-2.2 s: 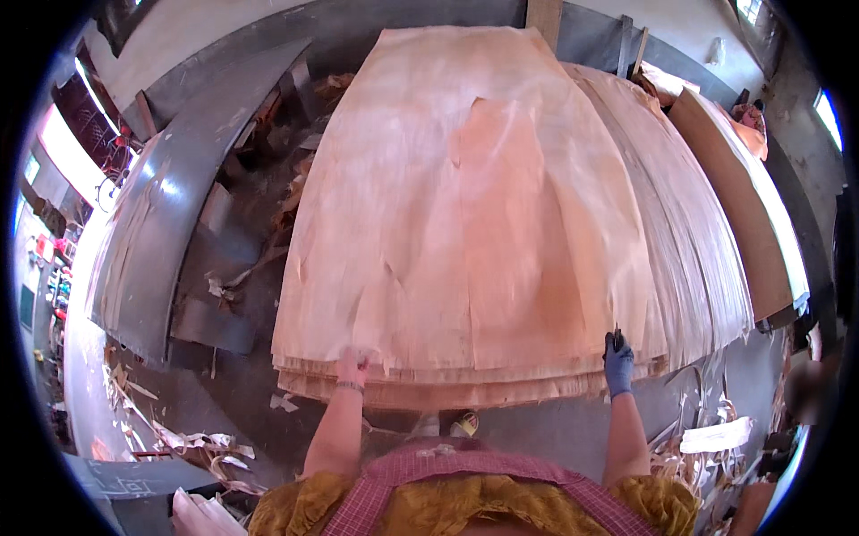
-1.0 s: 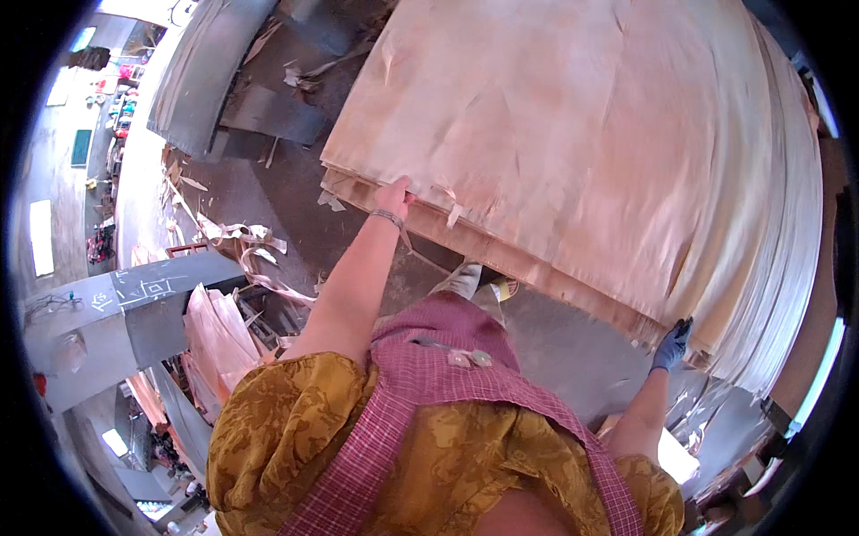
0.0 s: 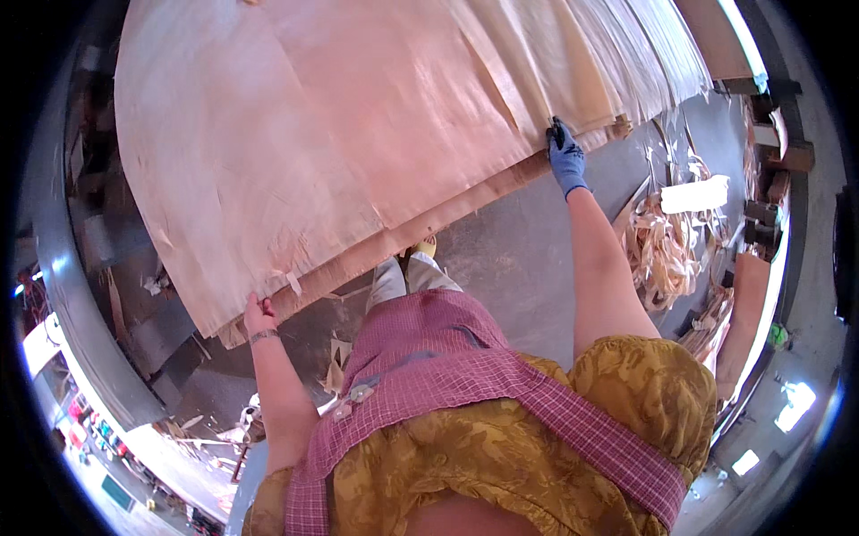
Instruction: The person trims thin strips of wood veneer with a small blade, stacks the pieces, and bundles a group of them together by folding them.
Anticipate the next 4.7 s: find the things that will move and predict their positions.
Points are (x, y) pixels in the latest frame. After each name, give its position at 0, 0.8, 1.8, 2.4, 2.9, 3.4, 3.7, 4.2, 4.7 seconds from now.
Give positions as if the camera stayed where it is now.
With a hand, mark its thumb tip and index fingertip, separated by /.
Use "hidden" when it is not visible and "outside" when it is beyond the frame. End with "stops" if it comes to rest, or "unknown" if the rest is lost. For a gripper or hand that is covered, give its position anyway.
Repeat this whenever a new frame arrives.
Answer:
sheaf of large veneer sheets: (349, 114) (318, 87) (331, 23) stops
long bamboo stick: hidden hidden (630, 10) outside (208, 13) (319, 40) (327, 45) (339, 58) (346, 60)
small black knife: (557, 133) (543, 129) (663, 210) (351, 98) (271, 104) (389, 135) stops
triangular veneer scrap: (241, 230) (241, 230) (241, 230) (241, 230) (241, 230) (241, 230) (243, 212) (252, 224) (352, 355)
left hand: (249, 290)/(257, 295) (242, 290)/(248, 293) (398, 231)/(390, 186) (364, 225)/(346, 193) (309, 234)/(285, 208) (286, 218)/(244, 210) (272, 202)/(245, 210) (258, 231)/(256, 234) (353, 330)/(346, 344)
right hand: (549, 130)/(555, 119) (542, 132)/(551, 119) (657, 199)/(658, 206) (336, 75)/(347, 94) (254, 87)/(271, 104) (380, 135)/(398, 135) stops

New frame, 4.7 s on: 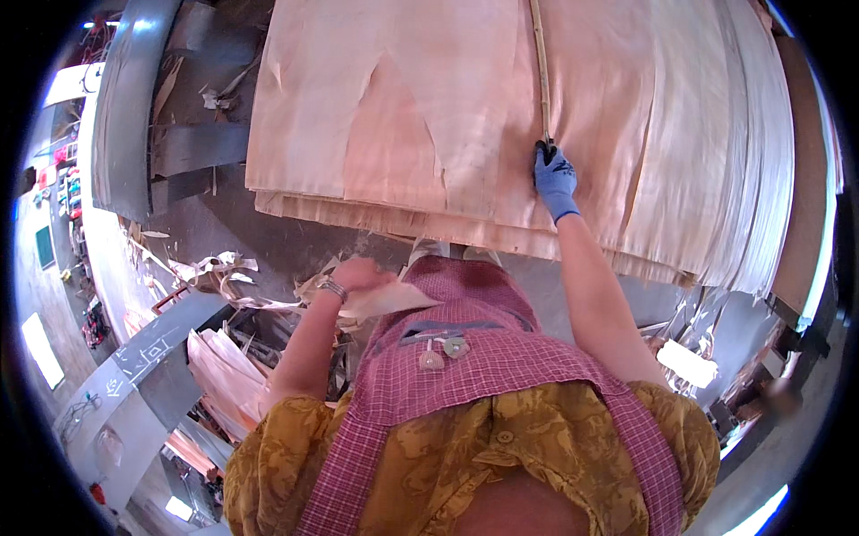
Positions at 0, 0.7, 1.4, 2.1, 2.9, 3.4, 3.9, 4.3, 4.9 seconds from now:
sheaf of large veneer sheets: (463, 94) (463, 94) (463, 94) (463, 94) (463, 94) (463, 94) (463, 94) (463, 94) (580, 53)
long bamboo stick: (542, 60) outside (446, 11) outside stops
small black knife: (545, 151) (560, 166) (455, 159) (439, 123) stops
thin veneer sliver: hidden hidden hidden hidden hidden (663, 240) (655, 319) hidden hidden
left hand: (397, 278)/(377, 283) (287, 74)/(280, 85) (270, 130)/(259, 100) (547, 189)/(572, 148) (662, 236)/(686, 226) (657, 218)/(675, 204) (659, 219)/(675, 202) (637, 235)/(668, 201) (635, 232)/(659, 191)
right hand: (537, 145)/(547, 154) (551, 151)/(560, 157) (459, 161)/(471, 155) (506, 222)/(519, 216) (673, 236)/(668, 232) (660, 237)/(655, 233) (658, 310)/(661, 306) (670, 231)/(668, 236) (686, 217)/(677, 216)

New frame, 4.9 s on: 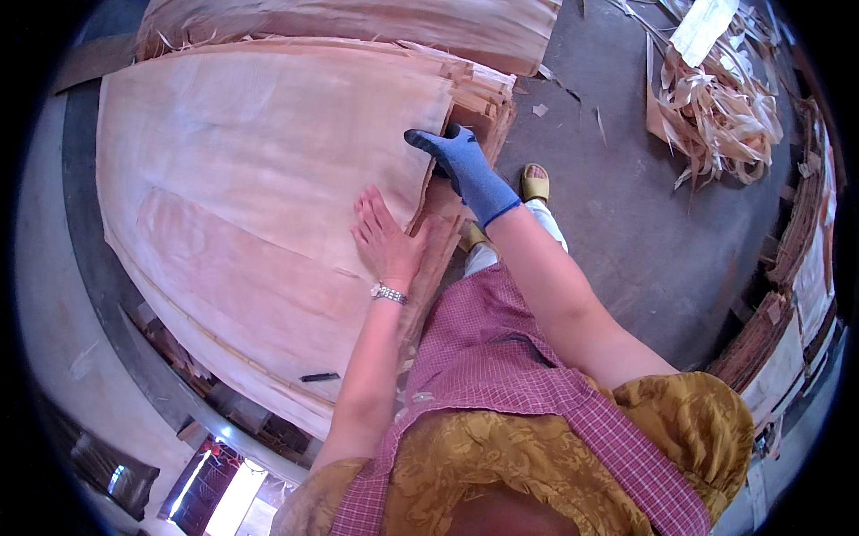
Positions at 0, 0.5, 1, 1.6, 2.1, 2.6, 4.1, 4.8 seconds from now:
sheaf of large veneer sheets: (268, 208) (249, 213) (267, 238) (230, 215) (206, 195) (203, 190) (299, 184) (310, 178)
left hand: (436, 220)/(371, 188) (333, 259)/(347, 241) (271, 278)/(269, 272) (256, 258)/(250, 246) (255, 254)/(247, 243) (252, 253)/(243, 242) (275, 250)/(267, 235) (275, 243)/(273, 234)
right hand: (410, 135)/(424, 129) (261, 273)/(265, 231) (463, 216)/(468, 202) (467, 222)/(470, 214) (452, 226)/(458, 217) (468, 234)/(473, 225) (298, 238)/(306, 162) (353, 205)/(361, 158)

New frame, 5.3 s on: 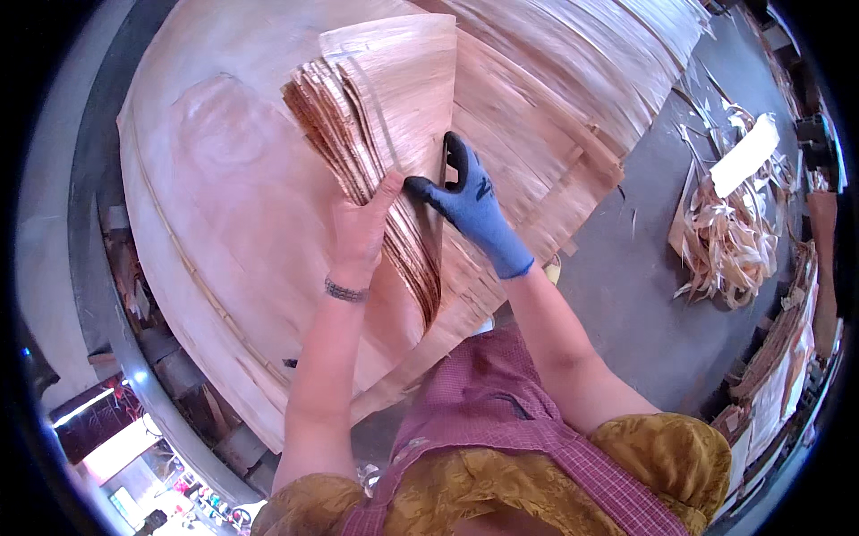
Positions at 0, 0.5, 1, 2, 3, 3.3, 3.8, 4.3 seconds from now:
right hand: (416, 185)/(454, 137) (467, 200)/(501, 165) (432, 162)/(449, 132) (464, 161)/(486, 141) (424, 165)/(456, 129) (445, 153)/(459, 135) (412, 158)/(446, 128) (462, 184)/(482, 150)

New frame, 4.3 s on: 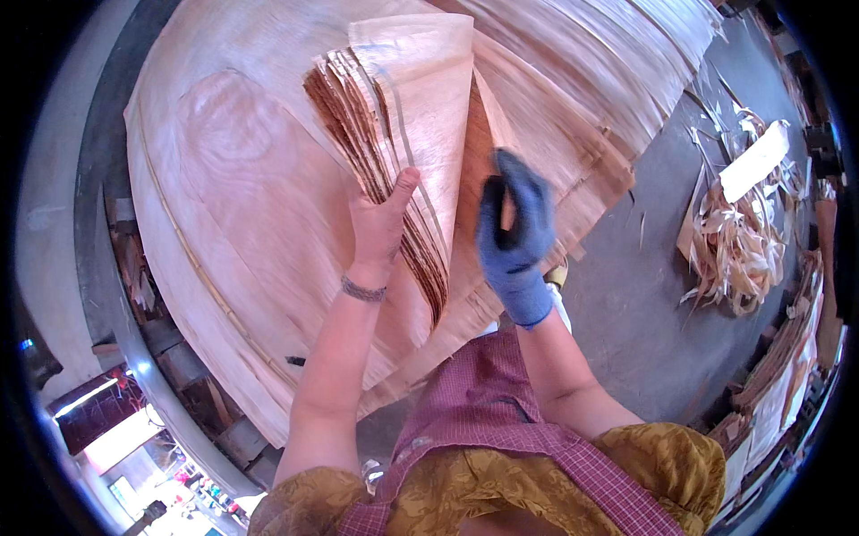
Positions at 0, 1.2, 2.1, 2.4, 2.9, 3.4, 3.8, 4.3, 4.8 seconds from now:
right hand: (480, 183)/(503, 149) (525, 171)/(508, 169) (481, 180)/(497, 155) (441, 192)/(472, 153) (448, 165)/(458, 139) (543, 198)/(558, 181) (435, 169)/(459, 136) (467, 233)/(487, 196) (457, 155)/(462, 139)

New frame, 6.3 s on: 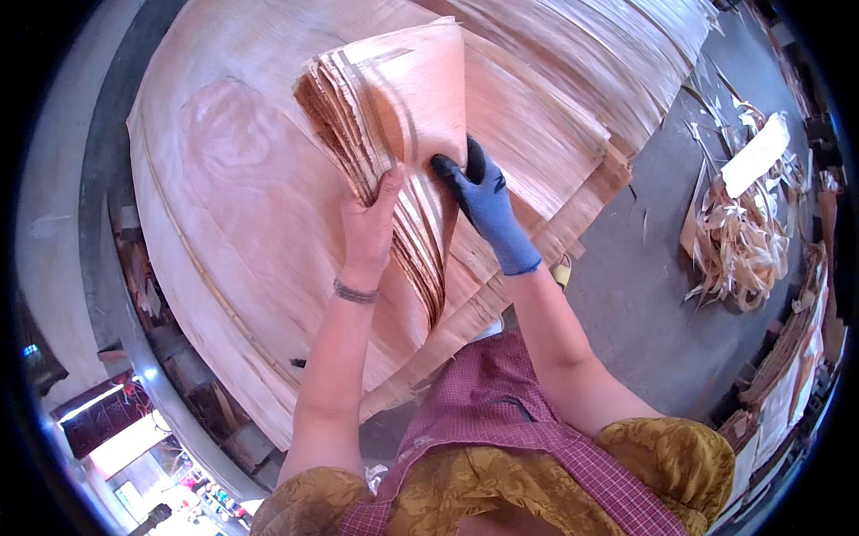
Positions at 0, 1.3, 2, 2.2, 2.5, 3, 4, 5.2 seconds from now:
right hand: (436, 162)/(448, 137) (421, 165)/(465, 134) (435, 197)/(466, 151) (423, 168)/(455, 137) (463, 176)/(491, 150) (417, 175)/(453, 146) (430, 168)/(460, 141) (424, 189)/(459, 145)

